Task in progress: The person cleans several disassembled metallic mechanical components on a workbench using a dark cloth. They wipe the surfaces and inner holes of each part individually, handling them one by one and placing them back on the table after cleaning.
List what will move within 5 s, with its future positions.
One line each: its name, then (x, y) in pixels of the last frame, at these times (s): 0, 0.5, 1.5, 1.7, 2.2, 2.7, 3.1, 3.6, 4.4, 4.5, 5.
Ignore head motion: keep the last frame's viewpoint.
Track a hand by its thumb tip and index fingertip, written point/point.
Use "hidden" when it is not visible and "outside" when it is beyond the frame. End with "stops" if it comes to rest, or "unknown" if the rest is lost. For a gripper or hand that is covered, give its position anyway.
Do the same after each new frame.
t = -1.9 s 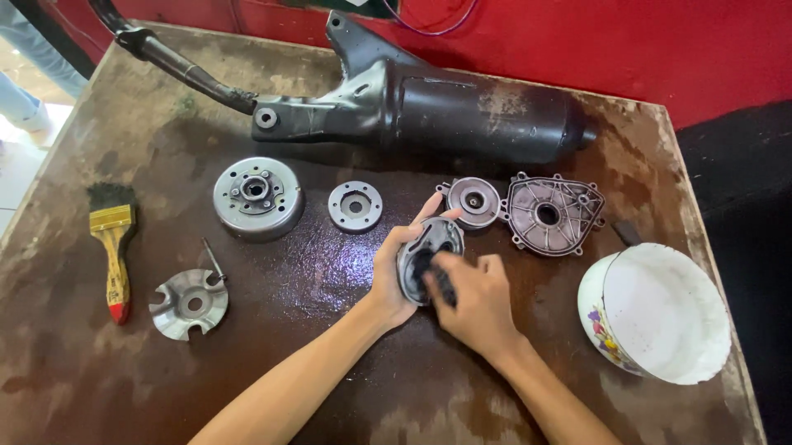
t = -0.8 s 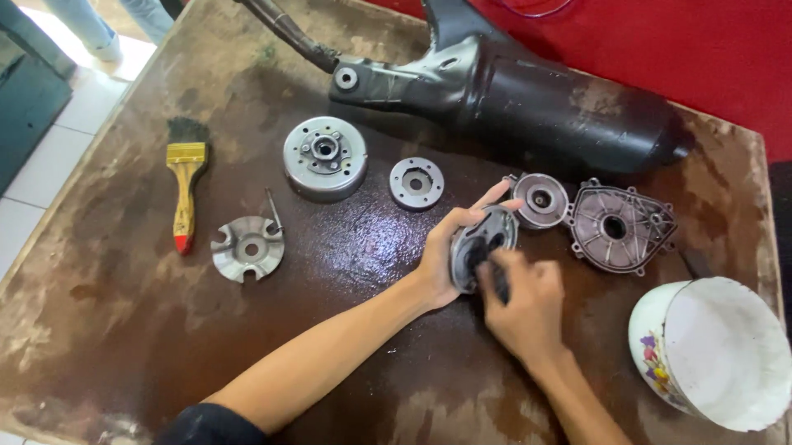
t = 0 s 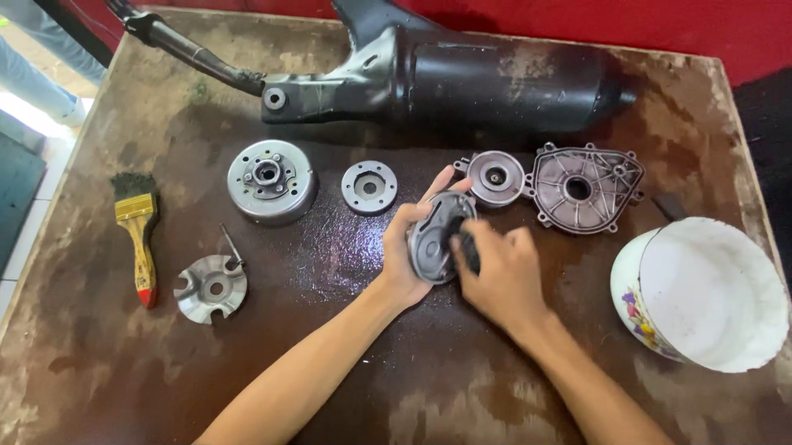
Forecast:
dark cleaning cloth: (464, 245) (462, 246) (293, 259) (314, 262) (465, 233) (478, 230) (463, 247) (468, 253) (466, 252) (476, 231) (468, 234)
round aluminium cover with offset hole: (439, 236) (433, 241) (320, 264) stops
notched metal ramp plate: (213, 288) (213, 288) (231, 272) (251, 287) (451, 234) (465, 235) (468, 230) (471, 234) (464, 232) (465, 246) (460, 248)
left hand: (424, 204)/(453, 166) (422, 202)/(448, 170) (260, 288)/(220, 233) (266, 281)/(250, 261) (446, 197)/(443, 199) (449, 200)/(485, 204) (453, 202)/(487, 213) (457, 204)/(488, 218) (446, 205)/(482, 212) stops
right hand: (459, 235)/(470, 227) (451, 252)/(457, 236) (283, 255)/(293, 234) (303, 265)/(313, 240) (448, 261)/(482, 210) (472, 253)/(481, 222) (468, 242)/(472, 233) (477, 240)/(485, 228) (470, 260)/(475, 232) (480, 242)/(482, 218) (466, 242)/(469, 223)

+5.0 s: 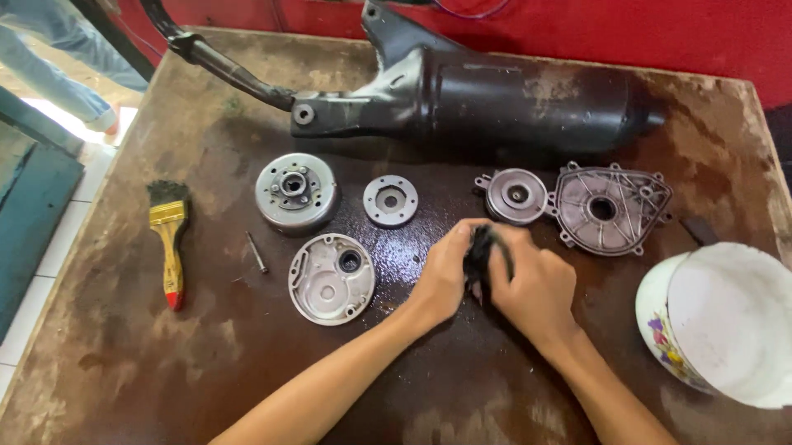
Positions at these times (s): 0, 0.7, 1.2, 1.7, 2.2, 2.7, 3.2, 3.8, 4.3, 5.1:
dark cleaning cloth: (484, 252) (477, 271) (475, 272) (476, 273) (475, 274) (476, 278) (491, 255) (469, 272) (475, 274) (468, 271)
notched metal ramp plate: (474, 267) (478, 252) (474, 254) (477, 254) (476, 251) (479, 253) (477, 266) (475, 250) stops
right hand: (482, 261)/(485, 241) (475, 273)/(486, 252) (470, 276)/(478, 260) (475, 274)/(479, 254) (479, 270)/(487, 253) (478, 274)/(490, 260) (491, 255)/(500, 239) (478, 279)/(484, 254) (482, 278)/(488, 259) (481, 285)/(480, 257)

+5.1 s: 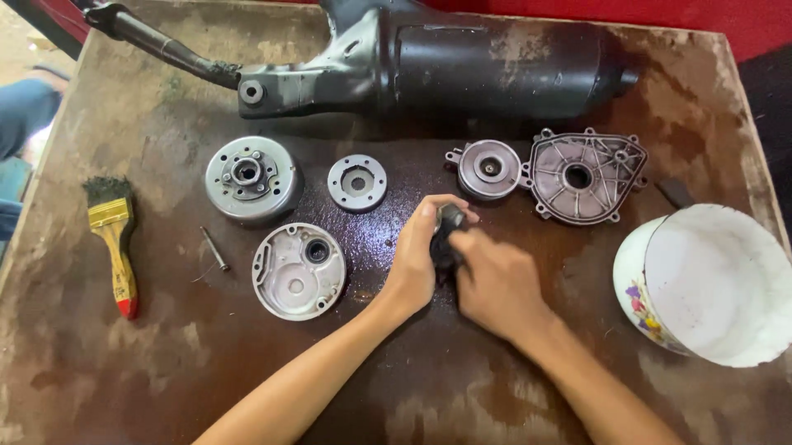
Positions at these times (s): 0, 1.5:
dark cleaning cloth: (444, 251) (461, 235)
right hand: (459, 265)/(456, 235) (450, 258)/(471, 217)

